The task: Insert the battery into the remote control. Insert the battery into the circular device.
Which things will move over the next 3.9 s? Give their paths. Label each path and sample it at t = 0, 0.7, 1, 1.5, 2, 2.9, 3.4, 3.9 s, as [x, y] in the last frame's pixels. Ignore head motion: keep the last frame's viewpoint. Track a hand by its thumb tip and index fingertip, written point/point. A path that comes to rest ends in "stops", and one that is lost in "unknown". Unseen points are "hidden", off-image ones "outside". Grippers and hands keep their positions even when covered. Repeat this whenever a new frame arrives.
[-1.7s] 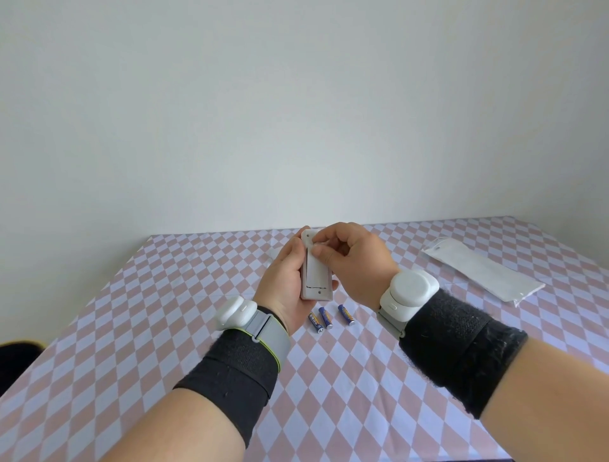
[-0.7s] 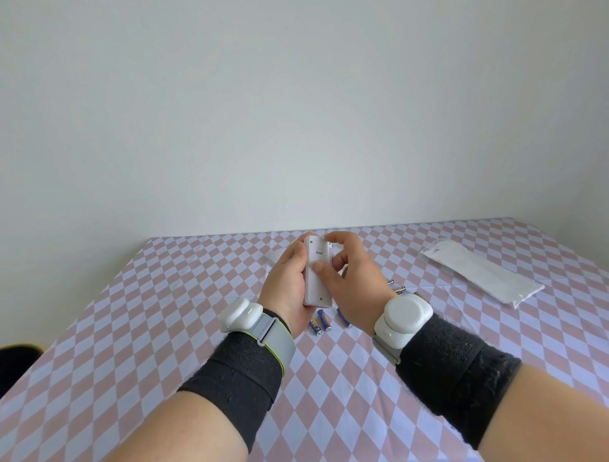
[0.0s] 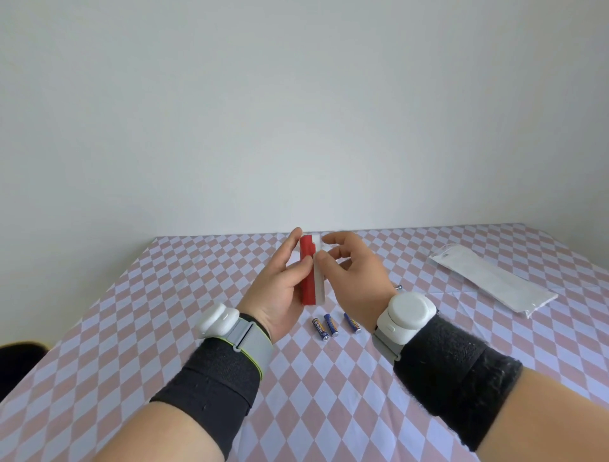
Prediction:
red and white rectangular flashlight: [311, 270] [308, 275] [308, 269] [300, 273] [300, 279] [301, 276] [292, 268] [255, 261]
left hand: [313, 257]/[306, 228] [312, 262]/[308, 239] [310, 258]/[309, 240] [309, 271]/[303, 255] [308, 277]/[307, 265] [302, 273]/[300, 256] [311, 268]/[294, 253] [257, 272]/[254, 252]
right hand: [320, 249]/[322, 239] [319, 255]/[311, 257] [321, 250]/[322, 248] [324, 259]/[320, 243] [324, 263]/[318, 251] [319, 262]/[313, 257] [321, 253]/[316, 240] [317, 248]/[316, 240]

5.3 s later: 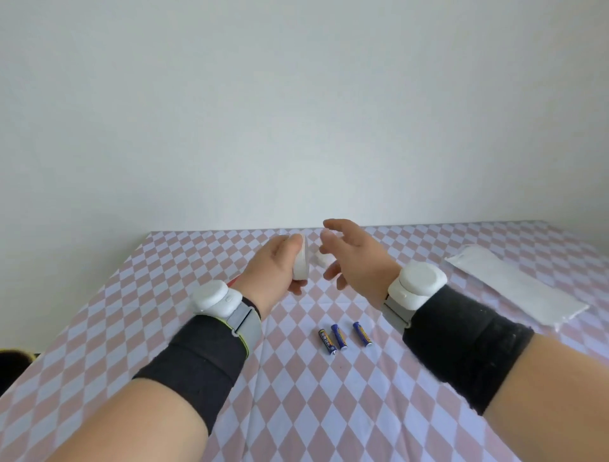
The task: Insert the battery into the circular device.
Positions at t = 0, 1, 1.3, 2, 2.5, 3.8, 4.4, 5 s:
round white puck light: [300, 257] [329, 250] [308, 253] [285, 284] [270, 286] [304, 303] [286, 294] [286, 293]
flat round white back cover: [306, 257] [343, 254] [368, 285] hidden hidden hidden [395, 360] [395, 360]
blue and yellow AAA battery: hidden hidden [309, 244] [277, 277] [261, 277] [300, 294] [345, 303] hidden
blue and yellow AAA battery: hidden hidden [321, 249] [294, 279] [279, 279] hidden [295, 288] [298, 291]
blue and yellow AAA battery: hidden hidden [316, 264] [287, 294] [270, 294] [305, 318] [288, 304] [282, 301]
left hand: [301, 234]/[307, 252] [334, 236]/[333, 229] [296, 230]/[319, 247] [271, 264]/[296, 277] [255, 263]/[280, 274] [302, 279]/[330, 282] [280, 278]/[297, 281] [276, 277]/[297, 283]
right hand: [324, 229]/[323, 227] [351, 218]/[328, 257] [376, 256]/[362, 273] [319, 336]/[342, 316] [314, 322]/[322, 314] [306, 291]/[310, 287] [342, 301]/[342, 294] [314, 289]/[310, 277]

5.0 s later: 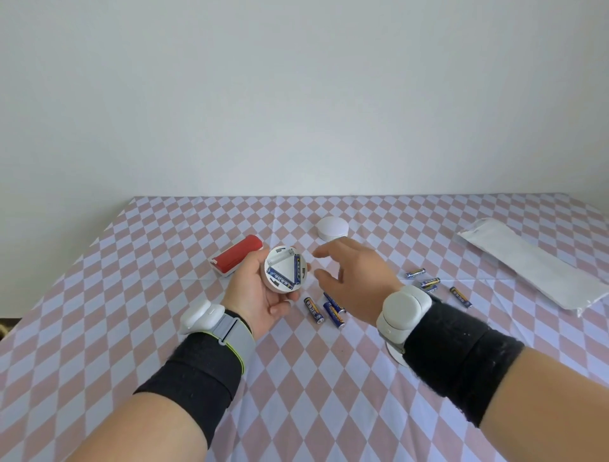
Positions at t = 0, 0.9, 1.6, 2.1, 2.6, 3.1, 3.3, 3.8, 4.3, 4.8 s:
round white puck light: [285, 270] [293, 285] [294, 276] [293, 270] [295, 279] [304, 291] [309, 296] [302, 271] [317, 268] [344, 267]
blue and yellow AAA battery: [298, 269] [308, 294] [312, 294] [346, 299] hidden hidden hidden [353, 302] stops
blue and yellow AAA battery: [281, 279] [286, 290] [288, 281] [284, 271] [291, 276] [301, 290] [310, 284] [354, 275] [355, 302] hidden
blue and yellow AAA battery: [430, 287] [430, 287] [430, 287] [430, 287] [430, 287] [430, 287] [430, 287] [430, 287] [430, 287] [406, 282]
left hand: [273, 253]/[297, 259] [286, 253]/[311, 281] [281, 243]/[312, 270] [278, 243]/[310, 261] [285, 243]/[317, 272] [297, 246]/[330, 291] [305, 251]/[333, 294] [280, 236]/[319, 265] [296, 236]/[331, 260] [326, 234]/[361, 260]
right hand: [317, 268]/[313, 253] [308, 298]/[307, 277] [312, 291]/[310, 281] [344, 280]/[344, 282] [303, 266]/[295, 256] [311, 278]/[304, 271] [314, 284]/[314, 279] [358, 256]/[355, 255] [357, 282]/[350, 286] [414, 283]/[426, 283]

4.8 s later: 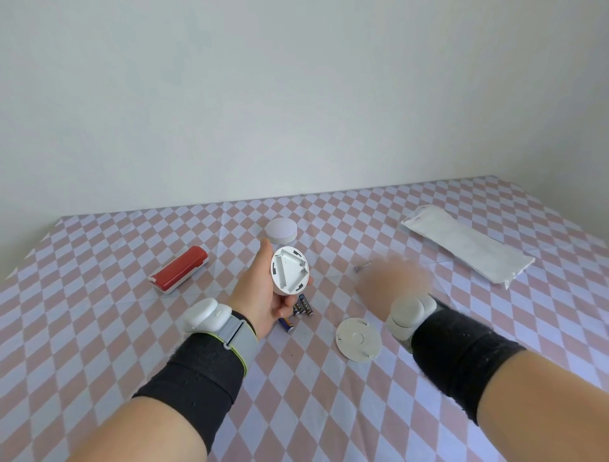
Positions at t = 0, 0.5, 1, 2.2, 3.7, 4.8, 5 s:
round white puck light: [289, 271] [275, 274] [269, 282] [274, 278] [274, 290] [297, 292] [300, 292]
blue and yellow AAA battery: [349, 281] [315, 279] [267, 276] [264, 281] [268, 304] [290, 303] [296, 306]
blue and yellow AAA battery: hidden hidden hidden hidden [274, 280] [294, 280] [301, 279]
left hand: [267, 239]/[306, 261] [250, 242]/[292, 263] [244, 244]/[285, 277] [245, 243]/[291, 264] [266, 267]/[292, 266] [290, 260]/[309, 273] [303, 275]/[309, 269]
right hand: [362, 277]/[374, 275] [373, 267]/[372, 268] [279, 267]/[278, 257] [365, 284]/[352, 269] [285, 253]/[297, 257] [385, 301]/[375, 286] [391, 304]/[387, 308]

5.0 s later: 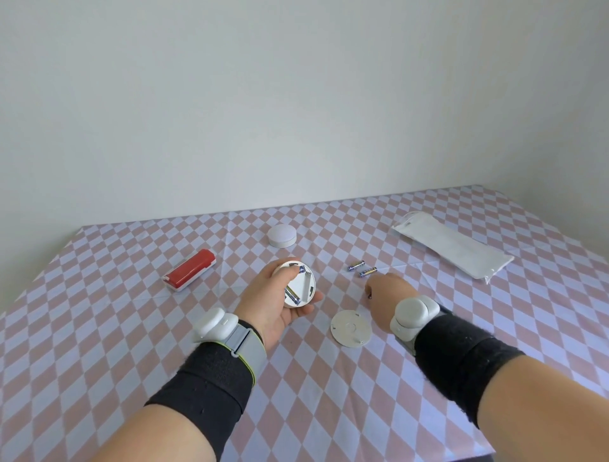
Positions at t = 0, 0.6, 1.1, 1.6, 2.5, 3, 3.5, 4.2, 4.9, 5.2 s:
round white puck light: [296, 284] [271, 276] [257, 277] [264, 279] [266, 283] [269, 286] [267, 289] [271, 291] [276, 283] [267, 276]
flat round white back cover: [351, 328] [351, 328] [351, 328] [351, 328] [346, 323] [281, 273] [279, 288] [281, 292] [282, 282] [275, 273]
blue and yellow AAA battery: [292, 295] [264, 286] [252, 286] [257, 288] [264, 282] [264, 282] hidden hidden hidden hidden
blue and yellow AAA battery: [296, 270] [266, 262] [253, 263] [259, 265] [263, 269] hidden hidden hidden hidden hidden
blue and yellow AAA battery: [369, 295] [290, 274] [269, 276] [277, 277] [277, 284] hidden hidden hidden hidden hidden
left hand: [298, 269]/[304, 264] [257, 250]/[277, 258] [232, 243]/[266, 259] [245, 256]/[274, 262] [245, 256]/[272, 275] [238, 249]/[292, 278] [240, 249]/[288, 280] [248, 251]/[295, 289] [279, 253]/[299, 290] [261, 241]/[282, 256]
right hand: [380, 298]/[376, 302] [297, 282]/[287, 263] [274, 293]/[265, 288] [274, 285]/[289, 280] [346, 315]/[350, 309] [282, 286]/[287, 280] [276, 306]/[270, 262] [275, 308]/[266, 257] [270, 293]/[284, 266] [260, 290]/[278, 246]

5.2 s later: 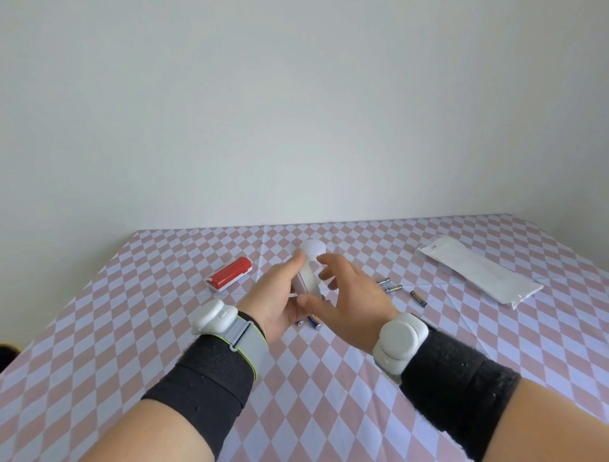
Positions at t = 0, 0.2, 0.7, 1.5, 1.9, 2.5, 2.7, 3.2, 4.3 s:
round white puck light: [305, 280] [310, 265] [306, 266] [295, 249] [278, 231] [284, 262] [284, 262] hidden hidden
round white puck light: [313, 250] hidden hidden hidden hidden [309, 248] [309, 249] [304, 254] [291, 251]
left hand: [302, 249]/[318, 265] [286, 247]/[302, 259] [294, 259]/[300, 261] [307, 247]/[291, 237] [297, 237]/[285, 232] [294, 266]/[277, 262] [294, 264]/[276, 259] [299, 234]/[297, 240] [289, 234]/[291, 242]
right hand: [301, 291]/[316, 255] [325, 262]/[323, 252] [315, 260]/[312, 264] [314, 232]/[304, 244] [309, 222]/[304, 226] [304, 253]/[309, 238] [302, 255]/[308, 238] [292, 266]/[300, 232] [301, 226]/[282, 269]

